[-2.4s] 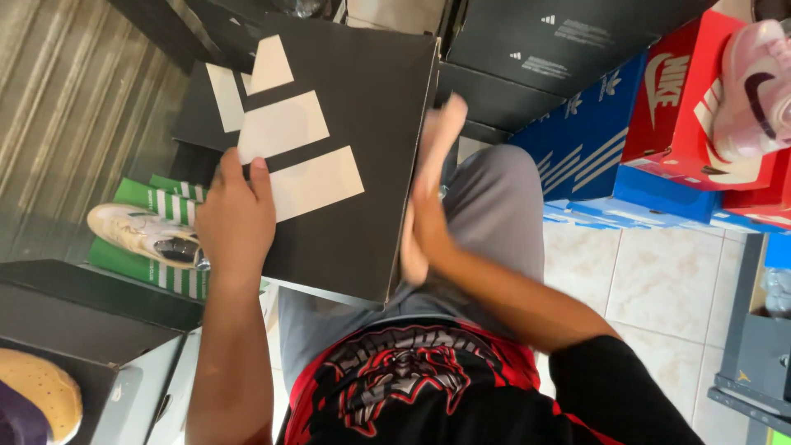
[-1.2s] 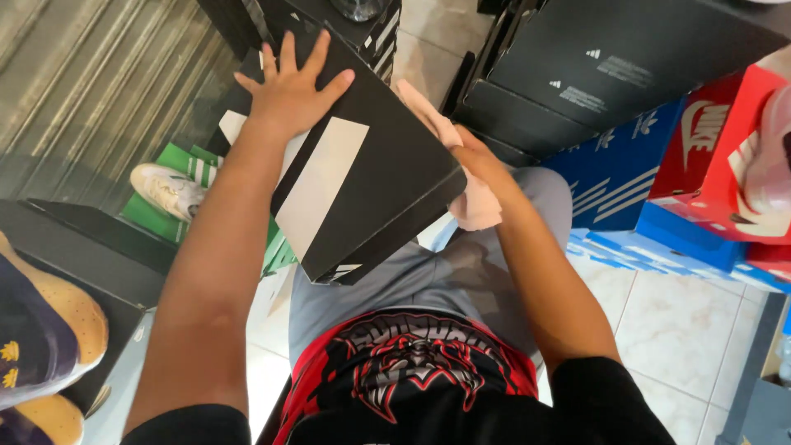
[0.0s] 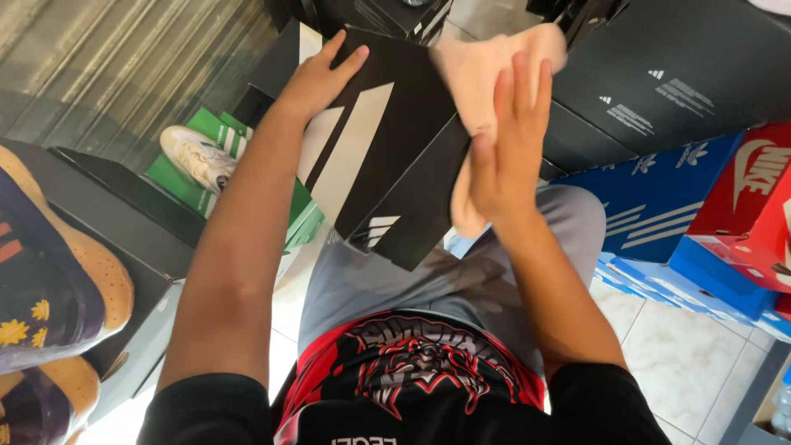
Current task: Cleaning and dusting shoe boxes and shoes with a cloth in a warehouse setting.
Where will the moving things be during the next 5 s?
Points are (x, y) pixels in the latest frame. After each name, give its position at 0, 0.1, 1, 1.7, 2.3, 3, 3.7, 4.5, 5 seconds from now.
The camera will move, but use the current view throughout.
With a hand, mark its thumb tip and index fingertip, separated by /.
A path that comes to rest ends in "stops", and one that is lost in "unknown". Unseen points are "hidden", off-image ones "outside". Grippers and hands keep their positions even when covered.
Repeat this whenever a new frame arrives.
black Adidas shoe box with white stripes: (377, 148) (389, 129) (399, 153) (386, 215) (512, 165) (503, 226) (544, 229) (493, 237) (542, 159)
pale pink cloth: (484, 105) (426, 178) (490, 144) (493, 221) (535, 269) (588, 289) (442, 223) (669, 214) (618, 260)
left hand: (364, 52)/(346, 26) (367, 52)/(348, 28) (380, 55)/(355, 22) (437, 89)/(453, 39) (378, 158)/(355, 118) (418, 273)/(394, 166) (417, 285)/(407, 201) (411, 288)/(383, 174) (480, 100)/(481, 86)
right hand: (472, 142)/(500, 83) (390, 234)/(393, 192) (510, 148)/(510, 105) (487, 170)/(469, 152) (575, 226)/(625, 222) (544, 283)/(672, 216) (439, 270)/(426, 199) (655, 236)/(646, 210) (652, 252)/(613, 225)

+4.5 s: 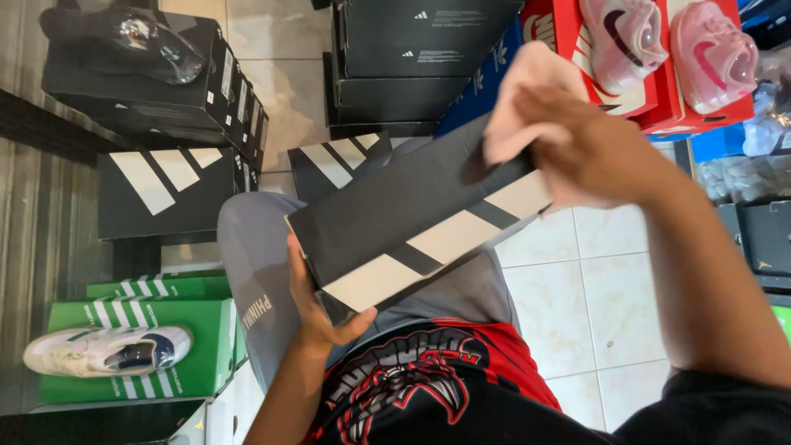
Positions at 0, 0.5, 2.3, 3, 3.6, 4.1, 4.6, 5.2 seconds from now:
black Adidas shoe box with white stripes: (420, 222) (429, 127) (417, 149) (412, 175) stops
pale pink cloth: (538, 117) (550, 166) (485, 162) (394, 185) (343, 231) (357, 231) (345, 228) (327, 165)
black Adidas shoe box with white stripes: (167, 192) (167, 192) (167, 192) (228, 169) (217, 169) (218, 177) (200, 172) (68, 108)
left hand: (373, 311)/(286, 236) (338, 118)/(336, 103) (373, 128)/(358, 133) (219, 189)/(210, 201) (235, 177)/(238, 186) (220, 187)/(235, 204) (194, 195)/(212, 209) (118, 152)/(145, 168)
right hand: (538, 142)/(520, 125) (569, 144)/(529, 138) (506, 134)/(508, 131) (365, 173)/(361, 174) (334, 208)/(339, 212) (356, 194)/(343, 205) (327, 196)/(336, 198) (292, 117)/(292, 139)

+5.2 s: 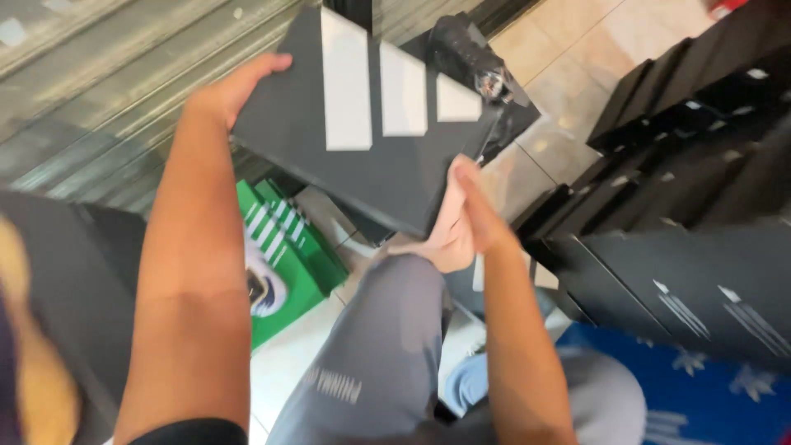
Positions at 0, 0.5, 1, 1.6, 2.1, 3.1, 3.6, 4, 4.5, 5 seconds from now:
pale pink cloth: (447, 229) outside outside (497, 415) (490, 443) (582, 400) (595, 404) (634, 421) outside outside
black Adidas shoe box with white stripes: (365, 124) (563, 344) (534, 378) (547, 409) (540, 396) (559, 413) (542, 399) (542, 400) (508, 406) (493, 381)
left hand: (291, 57)/(297, 85) (470, 309)/(458, 277) (445, 356)/(449, 293) (451, 362)/(456, 295) (412, 319)/(436, 323) (450, 341)/(449, 296) (452, 357)/(448, 290) (453, 364)/(457, 305) (416, 374)/(431, 309) (398, 355)/(414, 308)
right hand: (464, 168)/(437, 172) (720, 434)/(665, 428) outside outside/(467, 408) outside/(456, 412) (556, 404)/(598, 362) (562, 417)/(587, 370) outside/(582, 390) outside/(611, 428) outside/(647, 416)

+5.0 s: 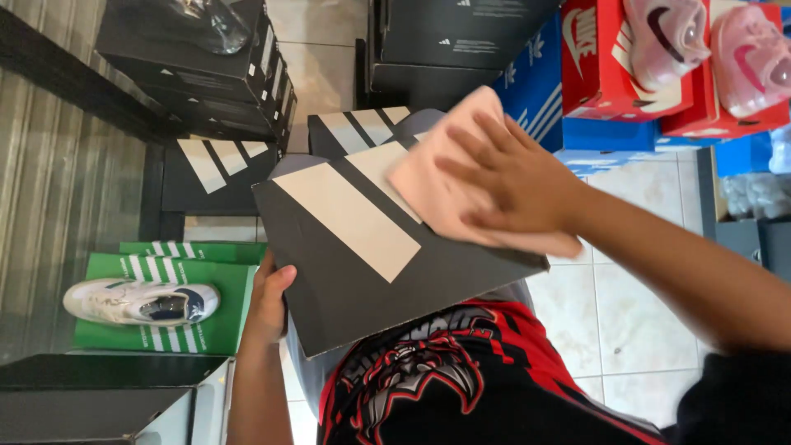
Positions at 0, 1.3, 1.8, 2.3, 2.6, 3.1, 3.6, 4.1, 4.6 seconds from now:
pale pink cloth: (470, 179) (414, 185) (326, 198) (451, 175) (330, 203) (454, 169) (494, 159) (422, 162) (432, 234)
black Adidas shoe box with white stripes: (395, 241) (413, 252) (420, 258) (411, 257) (416, 258) (419, 253) (417, 252) (426, 253) (415, 245)
left hand: (292, 269)/(297, 235) (308, 278)/(307, 237) (314, 286)/(313, 242) (310, 288)/(308, 237) (321, 290)/(308, 232) (321, 288)/(316, 228) (316, 282)/(312, 234) (317, 288)/(315, 244) (318, 278)/(304, 238)
right hand: (463, 219)/(433, 162) (412, 252)/(372, 195) (287, 205)/(336, 209) (405, 175)/(386, 176) (299, 217)/(254, 203) (407, 194)/(353, 169) (449, 170)/(453, 155) (353, 191)/(362, 173) (429, 276)/(405, 211)

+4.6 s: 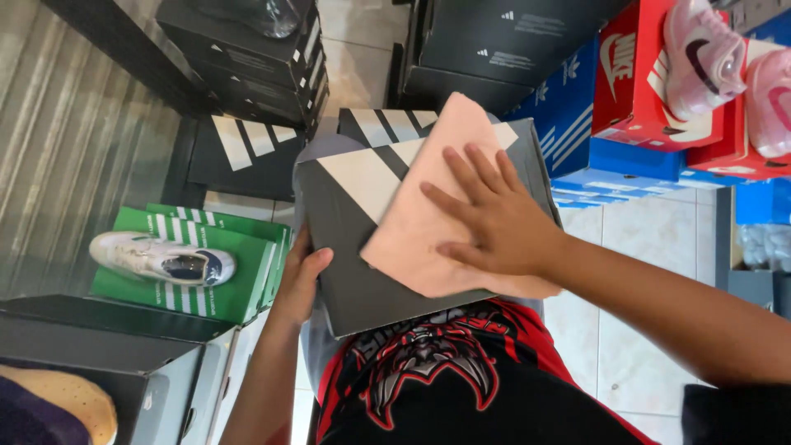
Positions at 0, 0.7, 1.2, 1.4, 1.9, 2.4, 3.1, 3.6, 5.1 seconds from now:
pale pink cloth: (445, 210) (356, 239) (429, 188) (431, 251) (441, 231) (522, 179) (529, 202) (576, 307) (405, 199)
black Adidas shoe box with white stripes: (426, 225) (429, 232) (422, 237) (420, 234) (421, 227) (384, 225) (410, 243) (408, 235) (343, 163)
left hand: (334, 244)/(323, 210) (299, 241)/(320, 216) (323, 259)/(320, 219) (320, 261)/(319, 222) (324, 266)/(325, 229) (305, 272)/(317, 245) (321, 295)/(322, 261) (306, 283)/(324, 259) (296, 263)/(309, 239)
right hand: (438, 250)/(422, 187) (356, 284)/(310, 235) (429, 205)/(416, 142) (432, 287)/(403, 230) (432, 274)/(411, 205) (518, 137)/(492, 146) (545, 140)/(523, 135) (566, 236)/(556, 251) (404, 211)/(442, 148)

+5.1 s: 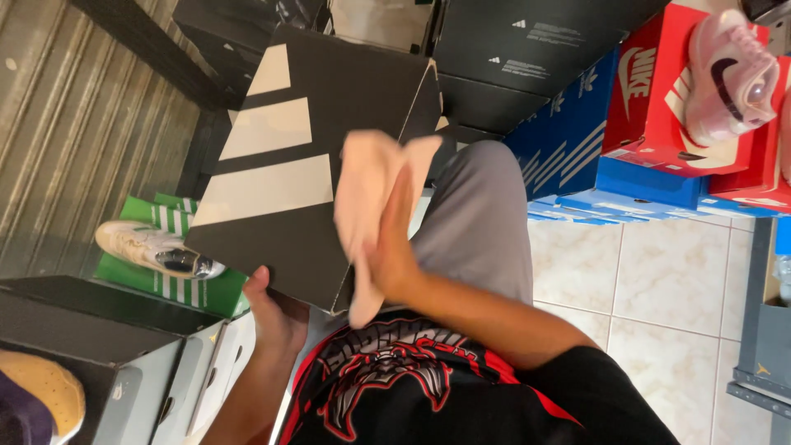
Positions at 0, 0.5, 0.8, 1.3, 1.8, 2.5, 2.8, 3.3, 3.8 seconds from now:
pale pink cloth: (371, 210) (374, 219) (414, 149) (380, 258) (392, 194) (387, 212) (377, 191) (379, 219) (419, 214)
black Adidas shoe box with white stripes: (321, 173) (319, 171) (318, 178) (316, 173) (284, 187) (283, 183) (273, 184) (262, 180) (295, 160)
left hand: (265, 266)/(283, 244) (287, 261)/(284, 242) (293, 264)/(265, 248) (307, 262)/(237, 255) (251, 218)/(225, 204) (262, 228)/(234, 228) (267, 230)/(230, 240) (271, 229)/(221, 244) (222, 256)/(237, 249)
right hand: (368, 222)/(411, 165) (383, 205)/(392, 184) (417, 127)/(435, 112) (355, 228)/(380, 189) (357, 182)/(344, 151) (385, 227)/(397, 197) (375, 198)/(358, 206) (383, 202)/(377, 185) (394, 177)/(385, 176)

